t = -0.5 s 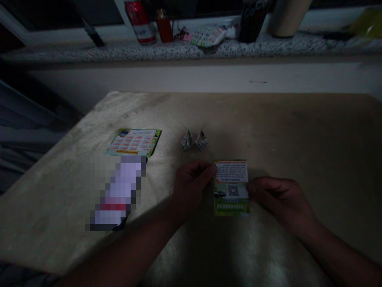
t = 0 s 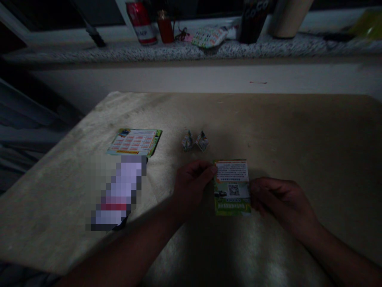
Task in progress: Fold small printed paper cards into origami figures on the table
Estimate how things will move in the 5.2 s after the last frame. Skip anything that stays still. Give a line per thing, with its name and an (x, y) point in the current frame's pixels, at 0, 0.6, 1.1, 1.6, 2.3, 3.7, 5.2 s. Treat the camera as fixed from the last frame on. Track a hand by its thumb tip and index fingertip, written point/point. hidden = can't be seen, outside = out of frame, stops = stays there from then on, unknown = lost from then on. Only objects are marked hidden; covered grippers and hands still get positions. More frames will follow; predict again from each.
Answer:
green and white printed paper card: (232, 187) (231, 186) (230, 184) (227, 180) (226, 179) (233, 185) (236, 189)
left hand: (219, 168)/(217, 171) (217, 166)/(215, 170) (216, 165)/(214, 169) (211, 163)/(211, 167) (210, 162)/(209, 165) (211, 164)/(204, 177) (238, 209)/(242, 195)
right hand: (248, 184)/(252, 205) (245, 192)/(255, 211) (245, 191)/(255, 211) (244, 195)/(252, 210) (244, 197)/(249, 212) (246, 185)/(246, 172) (246, 170)/(246, 176)

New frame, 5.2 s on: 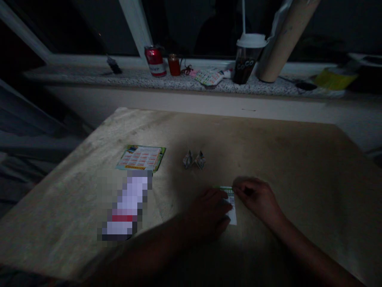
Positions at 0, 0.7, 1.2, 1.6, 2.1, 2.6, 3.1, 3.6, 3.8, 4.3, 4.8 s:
green and white printed paper card: (227, 205) (226, 205) (226, 204) (227, 206) (226, 206) (226, 207) (223, 207) (225, 216) (225, 220) (225, 214) (226, 200)
left hand: (228, 222)/(232, 210) (228, 222)/(231, 208) (227, 220)/(230, 207) (228, 223)/(229, 204) (228, 224)/(227, 196) (228, 225)/(227, 195) (225, 204)/(221, 199) (224, 206)/(222, 201) (226, 209)/(231, 200) (222, 207)/(232, 198) (221, 198)/(222, 198)
right hand: (236, 188)/(236, 193) (235, 207)/(232, 196) unknown

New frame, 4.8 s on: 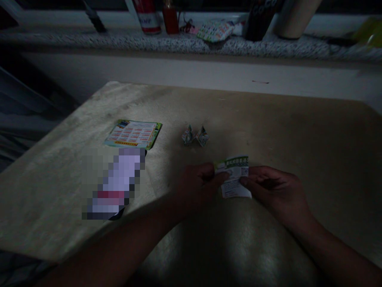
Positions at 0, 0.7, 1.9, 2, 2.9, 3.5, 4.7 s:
green and white printed paper card: (234, 177) (230, 168) (236, 186) (236, 186) (237, 189) (235, 190) (236, 194)
left hand: (228, 175)/(228, 176) (222, 166)/(221, 171) (226, 174)/(223, 175) (226, 174)/(223, 175) (229, 191)/(235, 174) (235, 187)/(236, 185) (236, 190)/(235, 188)
right hand: (240, 180)/(242, 174) (245, 178)/(243, 165) (254, 192)/(249, 189) (254, 194)/(249, 193) (254, 193)/(253, 195) (245, 190)/(244, 186) (249, 192)/(246, 187)

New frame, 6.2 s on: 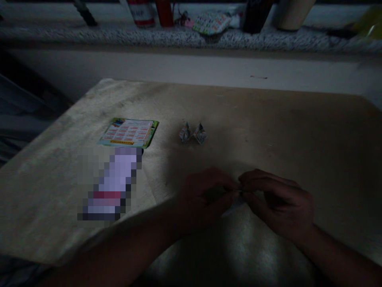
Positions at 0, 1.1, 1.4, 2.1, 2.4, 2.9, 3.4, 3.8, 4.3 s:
green and white printed paper card: (235, 201) (233, 194) (232, 195) (230, 198) (227, 196) (204, 166) (230, 183) (236, 188) (237, 184)
left hand: (240, 198)/(239, 195) (238, 199)/(239, 191) (240, 199)/(241, 196) (240, 192)/(239, 192) (237, 186)/(235, 189) (209, 152)/(206, 154) (226, 174)/(225, 171) (233, 190)/(235, 190) (229, 187)/(231, 188)
right hand: (245, 194)/(241, 194) (249, 196)/(242, 195) (245, 198)/(239, 197) (241, 195)/(240, 196) (238, 193)/(238, 195) (231, 202)/(236, 212) (240, 185)/(240, 187) (244, 188)/(242, 188) (260, 172)/(260, 173)

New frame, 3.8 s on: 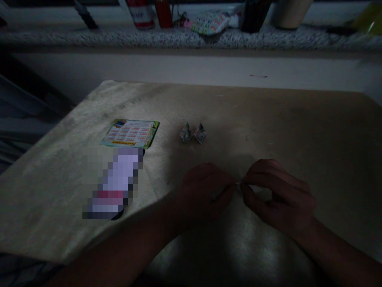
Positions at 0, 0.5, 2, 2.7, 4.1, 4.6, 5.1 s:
green and white printed paper card: (237, 186) (238, 182) (239, 187) (237, 182) (243, 172) (242, 178) (239, 179)
left hand: (234, 188)/(236, 188) (230, 185)/(232, 186) (230, 184)/(229, 186) (227, 177)/(226, 169) (225, 182)/(225, 188) (234, 188)/(221, 198) (239, 197)/(228, 208)
right hand: (245, 186)/(243, 186) (260, 170)/(261, 171) (249, 184)/(244, 186) (246, 176)/(244, 170) (249, 178)/(252, 180) (241, 185)/(247, 190) (241, 189)/(243, 189)

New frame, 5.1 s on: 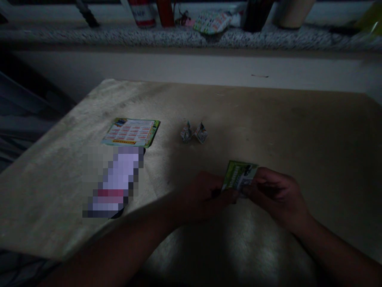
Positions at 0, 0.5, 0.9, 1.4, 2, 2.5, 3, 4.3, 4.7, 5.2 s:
green and white printed paper card: (240, 179) (237, 185) (236, 175) (237, 173) (236, 172) (245, 180) (243, 180) (235, 188) stops
left hand: (239, 197)/(228, 208) (241, 202)/(226, 212) (239, 192)/(231, 205) (237, 188)/(238, 197) (234, 185)/(219, 195) (246, 204)/(222, 202) (230, 205)/(244, 187) (223, 198)/(229, 198) stops
right hand: (241, 189)/(243, 189) (245, 181)/(249, 178) (255, 174)/(250, 170) (239, 185)/(241, 180) (243, 180)/(241, 169) (244, 183)/(240, 163) (251, 182)/(245, 165) (245, 195)/(235, 177) (246, 196)/(235, 178) (243, 195)/(232, 178)

